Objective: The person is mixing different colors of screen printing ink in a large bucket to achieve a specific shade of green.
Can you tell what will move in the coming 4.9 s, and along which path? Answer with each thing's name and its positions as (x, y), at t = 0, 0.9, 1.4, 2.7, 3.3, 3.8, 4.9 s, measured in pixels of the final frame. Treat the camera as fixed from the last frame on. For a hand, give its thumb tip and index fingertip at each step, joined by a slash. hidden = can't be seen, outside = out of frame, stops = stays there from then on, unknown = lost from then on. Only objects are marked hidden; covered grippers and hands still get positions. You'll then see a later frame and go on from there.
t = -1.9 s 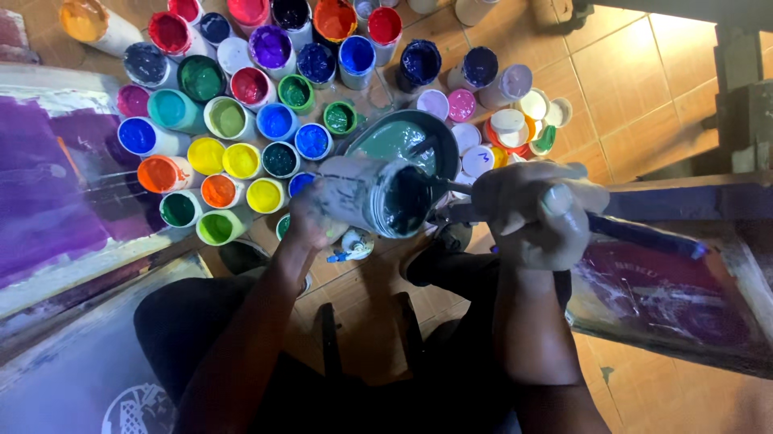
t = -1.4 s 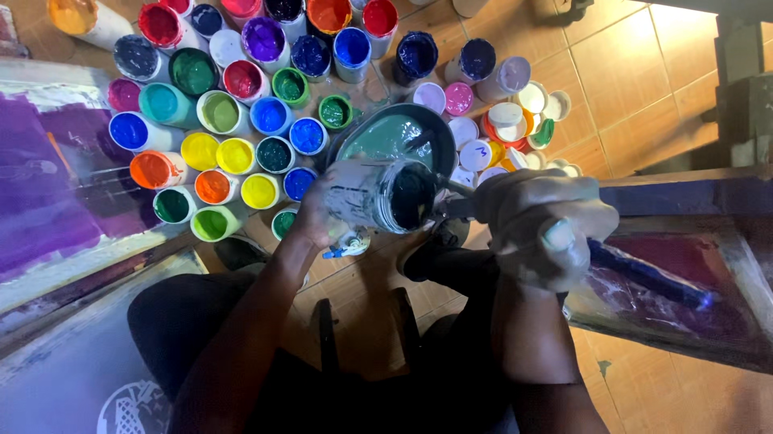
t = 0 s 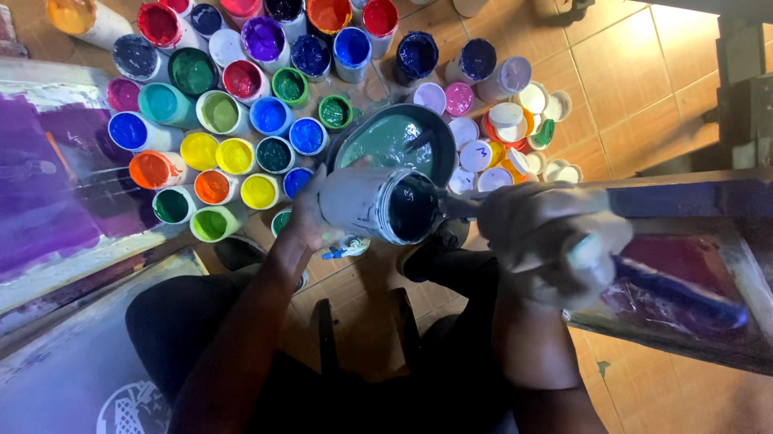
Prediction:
white plastic jar of dark green ink: (380, 203) (374, 202) (376, 194) (355, 205) (328, 197) (287, 256) (347, 180)
blue-handled stirring spatula: (592, 257) (587, 236) (567, 230) (452, 231) (360, 262) (251, 211) outside
left hand: (326, 163)/(364, 156) (321, 180)/(364, 151) (329, 165)/(357, 136) (305, 169)/(330, 149) (264, 177)/(292, 166) (235, 260)/(265, 241) (275, 223)/(295, 198)
right hand: (511, 246)/(484, 264) (513, 251)/(500, 263) (514, 260)/(504, 271) (412, 201)/(395, 242) (296, 232)/(301, 267) (175, 157)/(219, 198) (608, 275)/(533, 274)

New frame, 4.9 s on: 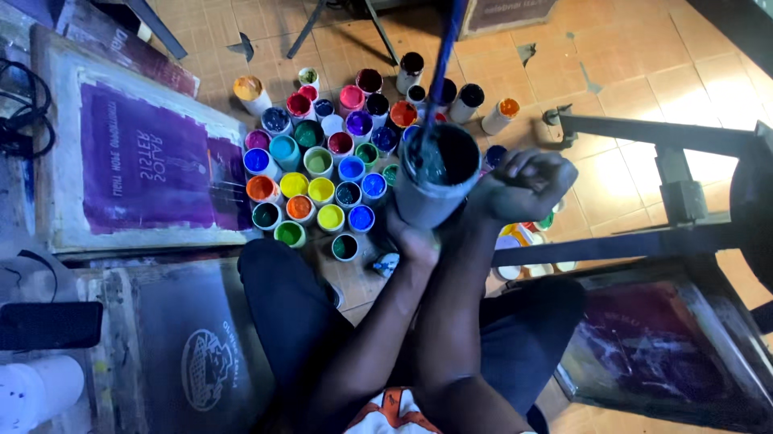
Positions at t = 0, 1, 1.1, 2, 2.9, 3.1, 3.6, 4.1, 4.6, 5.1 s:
white plastic jar of dark green ink: (435, 175) (398, 232) (394, 228) (392, 225) (409, 236) (405, 237) (409, 240) (409, 259) (404, 247) (398, 242)
blue-handled stirring spatula: (444, 60) (456, 197) (447, 210) (444, 211) (466, 217) (455, 241) (476, 238) (454, 224) (501, 239) (470, 222)
left hand: (388, 193)/(401, 184) (359, 219)/(381, 217) (354, 219)/(379, 216) (359, 222)/(379, 217) (370, 225)/(391, 220) (368, 225)/(388, 220) (372, 233)/(388, 235) (382, 246)/(396, 249) (368, 238)/(388, 239) (366, 239)/(385, 234)
right hand: (568, 170)/(540, 173) (419, 173)/(408, 197) (427, 182)/(414, 213) (434, 183)/(431, 220) (460, 186)/(453, 225) (440, 216)/(437, 235) (464, 205)/(468, 204) (436, 200)/(438, 237) (494, 216)/(489, 258) (449, 204)/(456, 238)

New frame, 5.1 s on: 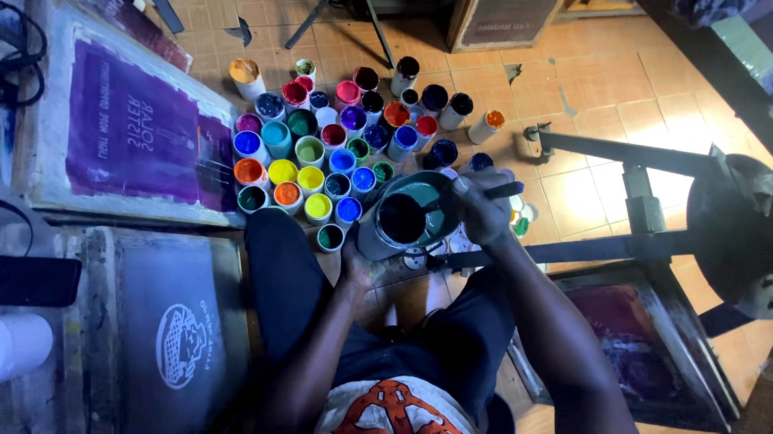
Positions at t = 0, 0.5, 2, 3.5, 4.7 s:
blue-handled stirring spatula: (472, 198) (461, 188) (452, 210) (475, 204) (467, 208)
right hand: (455, 179)/(458, 213) (436, 170)/(447, 209) (426, 199)/(429, 217) (446, 216)/(451, 193) (454, 191)/(450, 204)

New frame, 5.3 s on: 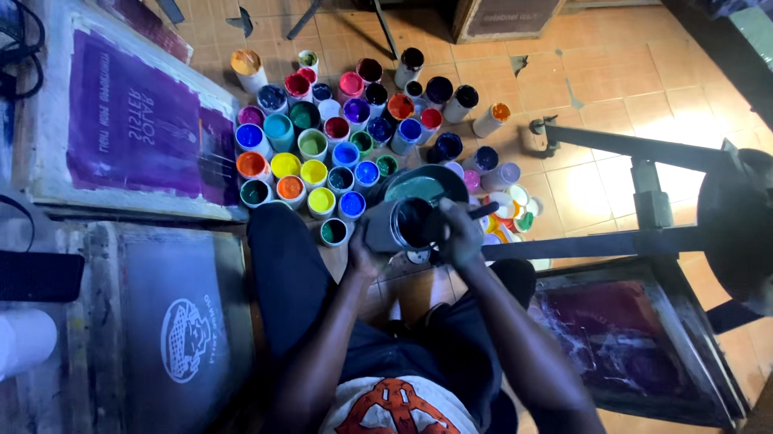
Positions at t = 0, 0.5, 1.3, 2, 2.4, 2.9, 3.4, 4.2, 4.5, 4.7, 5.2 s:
white plastic jar of dark green ink: (399, 225) (397, 218) (408, 226) (404, 229) (406, 231) (404, 232) (404, 239) (411, 235) (399, 232) (407, 232) (410, 240)
blue-handled stirring spatula: (459, 218) (462, 209) (463, 203) (467, 230) (452, 231) (460, 236) (463, 238) (454, 205) (458, 237) (453, 211) (464, 215)
left hand: (369, 212)/(383, 216) (366, 209)/(379, 211) (377, 211)/(390, 215) (376, 219)/(389, 221) (374, 217)/(393, 218) (367, 217)/(387, 217) (371, 214)/(385, 216) (382, 220)/(398, 223) (372, 212)/(391, 216) (377, 218)/(394, 221) (384, 223)/(400, 230)
right hand: (439, 198)/(447, 214) (452, 179)/(450, 209) (438, 181)/(436, 207) (460, 180)/(451, 206) (435, 214)/(454, 200) (443, 224)/(443, 212) (453, 216)/(456, 239) (446, 185)/(443, 197) (439, 225)/(446, 246) (439, 196)/(441, 201) (452, 215)/(448, 228)

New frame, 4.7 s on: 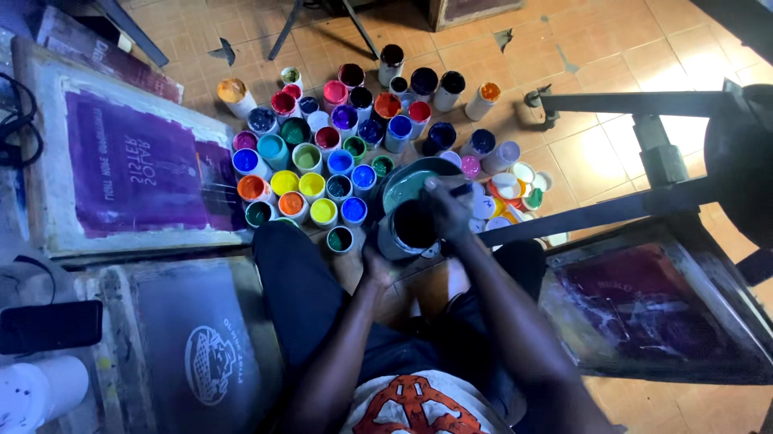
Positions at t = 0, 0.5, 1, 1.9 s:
blue-handled stirring spatula: (443, 203) (454, 206) (452, 217) (451, 236)
right hand: (428, 191)/(430, 195) (441, 207)/(440, 221) (441, 212)/(441, 203) (456, 225)/(446, 250)

